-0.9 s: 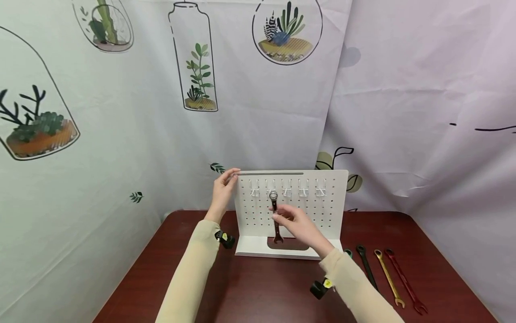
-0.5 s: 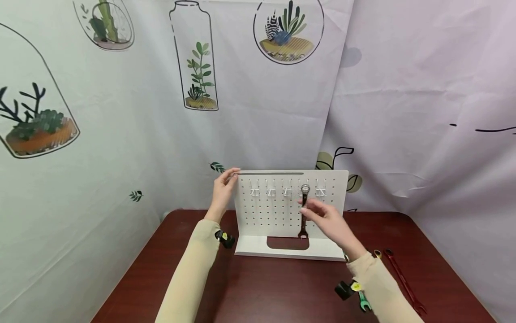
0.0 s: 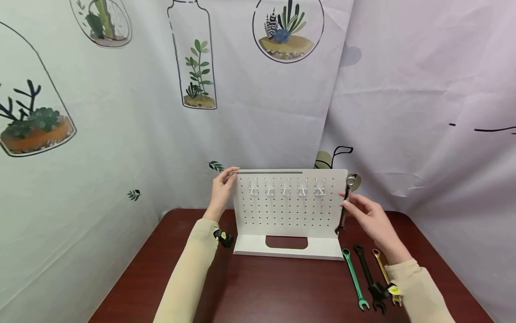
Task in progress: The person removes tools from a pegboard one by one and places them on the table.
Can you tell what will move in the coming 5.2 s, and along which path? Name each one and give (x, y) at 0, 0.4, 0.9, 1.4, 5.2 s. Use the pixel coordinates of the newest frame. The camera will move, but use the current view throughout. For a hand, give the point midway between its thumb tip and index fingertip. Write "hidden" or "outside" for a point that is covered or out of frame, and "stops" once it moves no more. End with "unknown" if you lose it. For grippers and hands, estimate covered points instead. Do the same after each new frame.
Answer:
silver combination wrench: (345, 205) (378, 207) (404, 223) (421, 246) hidden
right hand: (341, 200) (373, 200) (400, 215) (417, 236) unknown

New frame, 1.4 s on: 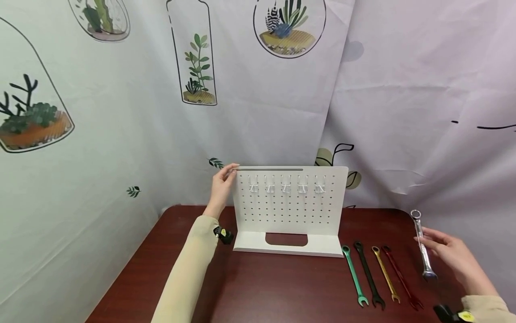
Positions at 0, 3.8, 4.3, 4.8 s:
silver combination wrench: (422, 244) hidden hidden (422, 271)

